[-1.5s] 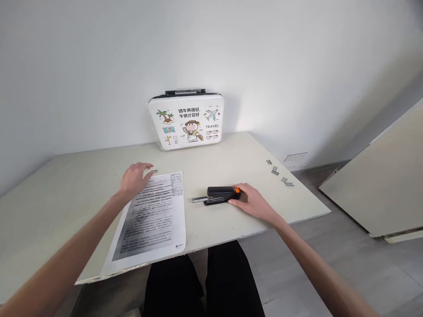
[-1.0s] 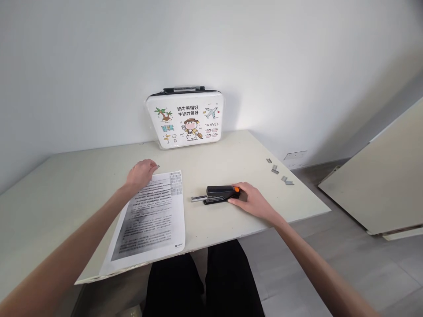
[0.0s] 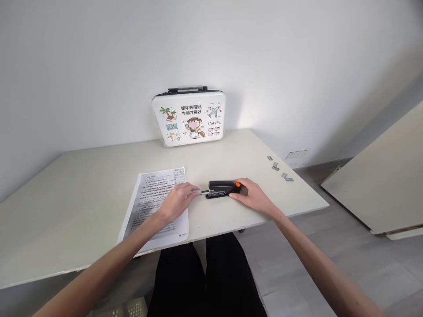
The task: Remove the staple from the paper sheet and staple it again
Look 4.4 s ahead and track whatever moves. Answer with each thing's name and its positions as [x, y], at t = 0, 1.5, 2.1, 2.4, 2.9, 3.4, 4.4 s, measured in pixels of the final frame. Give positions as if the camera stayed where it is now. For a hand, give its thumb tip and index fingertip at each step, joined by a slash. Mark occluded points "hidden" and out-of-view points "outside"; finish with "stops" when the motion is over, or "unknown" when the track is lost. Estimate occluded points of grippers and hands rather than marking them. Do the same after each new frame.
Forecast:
printed paper sheets: [157, 208] [157, 208] [157, 208] [157, 208] [157, 208] [157, 220] [176, 219]
left hand: [200, 191]/[201, 192] [203, 193]/[204, 194] [198, 204]/[199, 203] [210, 203]/[208, 201] [214, 200]/[208, 195] [171, 260]/[176, 228] [195, 227]/[195, 197]
right hand: [231, 193]/[232, 186] [231, 194]/[232, 186] [232, 196]/[231, 187] [232, 198]/[231, 189] [231, 199]/[231, 189] [232, 201]/[231, 192] [229, 180]/[226, 184]

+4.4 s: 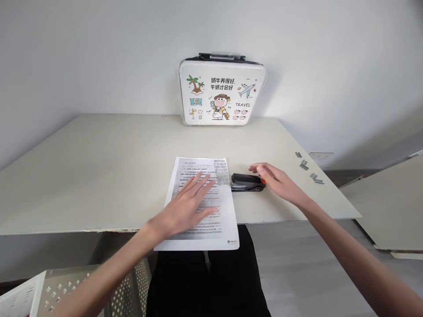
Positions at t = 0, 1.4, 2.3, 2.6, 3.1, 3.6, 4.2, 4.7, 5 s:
printed paper sheets: [200, 200] hidden [205, 212] stops
right hand: [258, 168]/[250, 172] [229, 165]/[225, 166] [230, 167]/[225, 167] [229, 167]/[224, 167] [230, 167]/[224, 168] [231, 165]/[225, 167] [230, 165]/[225, 167] [231, 167]/[224, 168] [228, 169]/[223, 169]

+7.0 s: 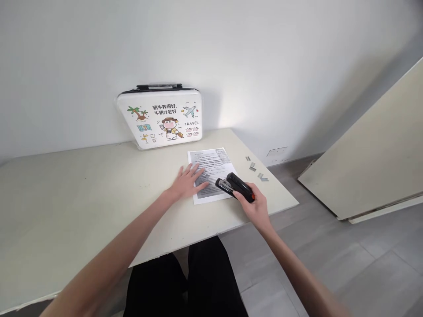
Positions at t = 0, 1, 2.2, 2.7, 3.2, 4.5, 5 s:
black stapler with orange button: [235, 187] [168, 190] [166, 186] [161, 187] [166, 179] [163, 172] [141, 167]
left hand: [208, 183]/[204, 168] [146, 185]/[151, 179] [125, 172]/[138, 177] [131, 179]/[148, 182] [135, 181]/[140, 181] [139, 186]/[147, 187] [127, 184]/[142, 184]
right hand: [236, 192]/[239, 187] [165, 195]/[169, 188] [165, 190]/[170, 184] [171, 185]/[162, 189] [176, 180]/[167, 182] [159, 176]/[168, 173] [134, 186]/[131, 179]

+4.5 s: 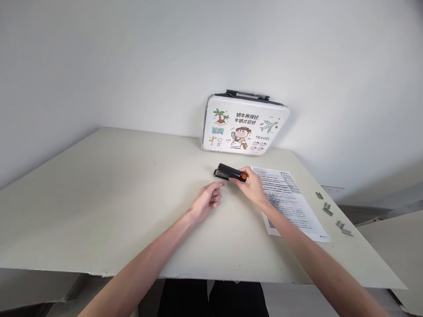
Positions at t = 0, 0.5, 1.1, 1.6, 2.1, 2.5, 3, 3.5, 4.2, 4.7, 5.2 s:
black stapler with orange button: [231, 173] [208, 161] [208, 161] [208, 161] [208, 161] [208, 161] [208, 161] [208, 165] [198, 165] stops
printed paper sheets: [288, 201] [288, 201] [288, 201] [293, 198] [272, 215] [233, 232] [209, 239] [199, 242] [201, 234] [203, 222] [203, 219]
bunch of staple strips: [332, 214] [332, 214] [332, 214] [336, 205] [331, 203] hidden hidden hidden [215, 169] stops
left hand: [224, 184]/[224, 186] [205, 176]/[218, 181] [252, 205]/[252, 206] [291, 230]/[292, 215] [249, 233]/[257, 214] [217, 229]/[225, 216] [191, 234]/[202, 212] [180, 239]/[190, 216] [182, 235]/[191, 213] [187, 225]/[193, 207] [174, 229]/[171, 209]
right hand: [231, 177]/[237, 176] [213, 181]/[211, 173] [293, 215]/[293, 206] [335, 221]/[341, 208] [326, 209]/[340, 201] [307, 190]/[314, 183] [247, 172]/[246, 170] [218, 172]/[217, 166] [201, 168]/[201, 163] [246, 175]/[237, 173] [293, 236]/[280, 230]

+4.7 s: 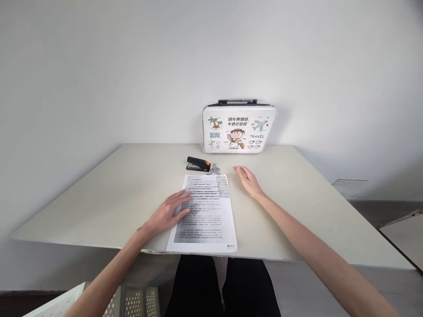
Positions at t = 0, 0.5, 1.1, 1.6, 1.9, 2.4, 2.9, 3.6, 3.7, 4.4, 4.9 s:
black stapler with orange button: [198, 165] [198, 165] [198, 165] [198, 165] [198, 165] [198, 165] [199, 162] [217, 175] [236, 187] [261, 207] [261, 208]
left hand: [189, 210]/[194, 197] [179, 212]/[177, 200] [172, 207]/[173, 203] [171, 204]/[172, 202] [170, 203]/[172, 202] [170, 202]/[171, 202] [196, 164]/[200, 156] [221, 174]/[217, 168] [239, 185]/[237, 180] [252, 209]/[251, 200] [241, 206]/[239, 204]
right hand: [238, 168]/[233, 168] [278, 215]/[270, 212] [280, 214]/[272, 213] [279, 211]/[271, 212] [278, 213]/[270, 210] [276, 211]/[269, 209] [277, 210]/[268, 209] [277, 206]/[269, 207] [278, 205]/[270, 206] [282, 199]/[275, 201] [271, 210]/[270, 203]

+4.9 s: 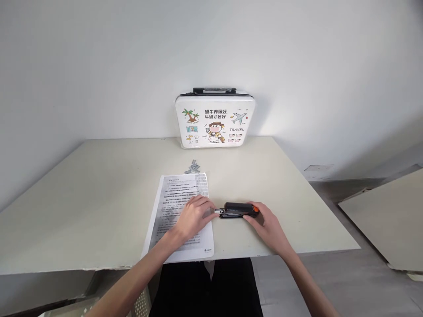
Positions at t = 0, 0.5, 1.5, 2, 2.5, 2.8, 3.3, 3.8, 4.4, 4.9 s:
printed paper sheets: [181, 216] [181, 216] [181, 216] [181, 216] [181, 216] [181, 216] [181, 216] [181, 216] [178, 220] [195, 226]
short staple strip: hidden [187, 172] [215, 198] [215, 202] [216, 203] [216, 203] hidden hidden hidden hidden
left hand: [218, 213]/[216, 211] [188, 172]/[186, 171] [212, 200]/[215, 200] [216, 204]/[218, 201] [217, 203]/[218, 203] [219, 203]/[219, 203] [216, 216]/[219, 214] [235, 220]/[230, 215] [186, 262]/[198, 238] [199, 274]/[216, 253]

